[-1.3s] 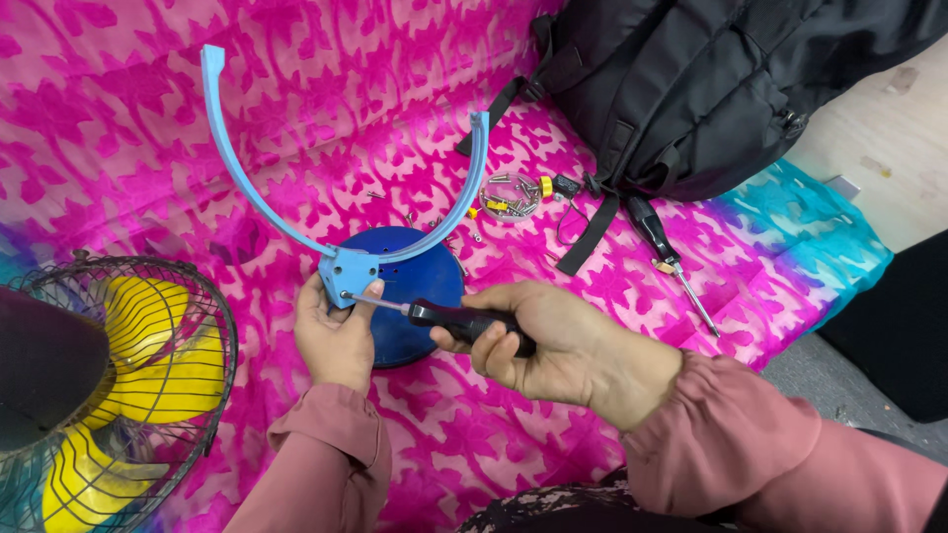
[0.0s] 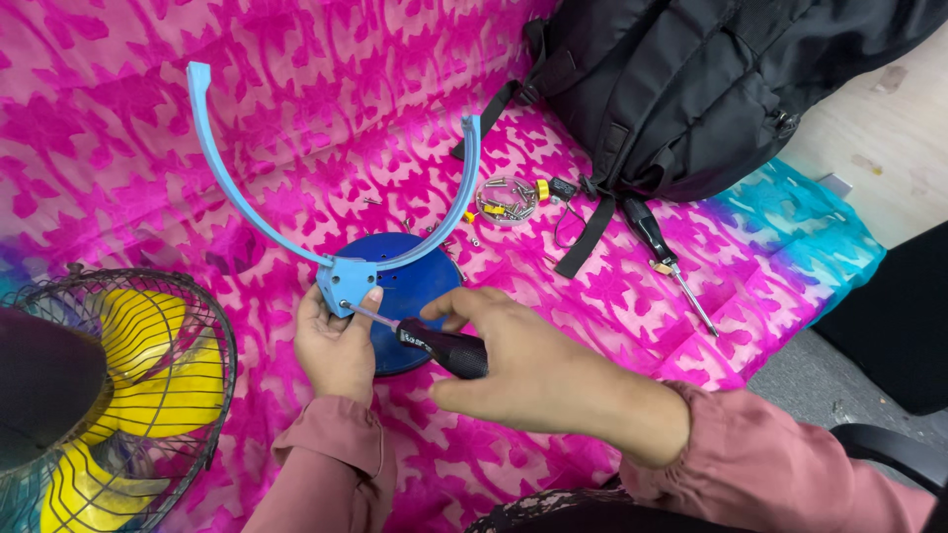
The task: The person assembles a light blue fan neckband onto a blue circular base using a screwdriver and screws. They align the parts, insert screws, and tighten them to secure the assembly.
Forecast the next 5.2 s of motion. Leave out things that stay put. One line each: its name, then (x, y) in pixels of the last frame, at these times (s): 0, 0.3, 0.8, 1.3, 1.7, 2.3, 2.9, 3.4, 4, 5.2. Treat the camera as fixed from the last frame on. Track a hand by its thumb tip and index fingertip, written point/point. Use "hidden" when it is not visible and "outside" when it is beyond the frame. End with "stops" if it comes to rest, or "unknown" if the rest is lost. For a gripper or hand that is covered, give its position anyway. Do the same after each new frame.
black-handled screwdriver: (424, 338) (423, 332) (422, 335) (415, 341) (414, 333) (412, 339) (419, 327) (410, 331) (419, 340) (436, 306)
right hand: (441, 383)/(429, 317) (442, 363)/(437, 326) (459, 374)/(438, 317) (435, 366)/(425, 337) (435, 358)/(435, 341) (425, 360)/(418, 348) (446, 370)/(430, 323) (437, 327)/(428, 341) (440, 379)/(437, 329) (464, 325)/(445, 293)

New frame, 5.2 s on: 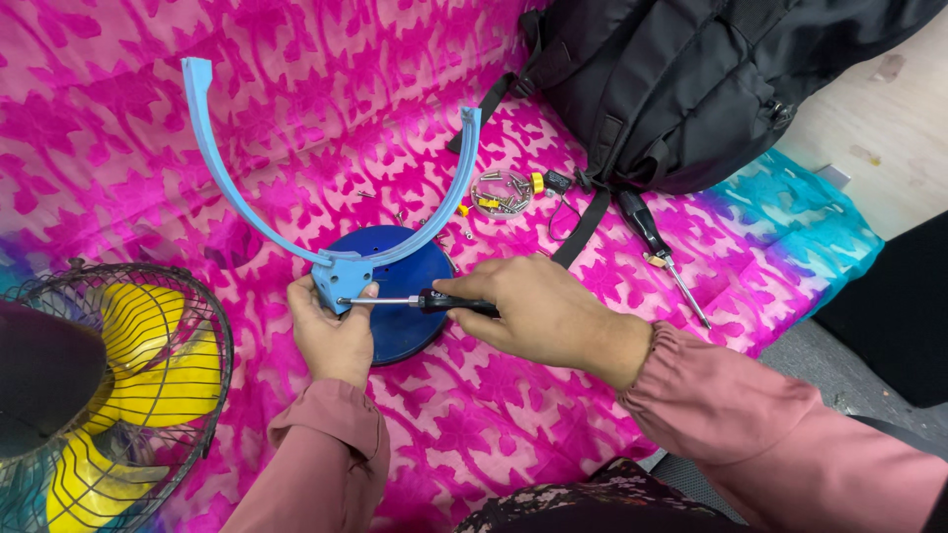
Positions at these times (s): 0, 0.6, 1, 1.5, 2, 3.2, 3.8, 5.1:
black-handled screwdriver: (432, 301) (430, 298) (425, 319) (414, 311) (426, 335) (421, 323) stops
right hand: (460, 320)/(441, 288) (476, 323)/(441, 286) (448, 323)/(438, 322) (443, 348)/(431, 305) (447, 341)/(437, 348) (448, 355)/(434, 312) (441, 351)/(434, 317) (443, 359)/(431, 313)

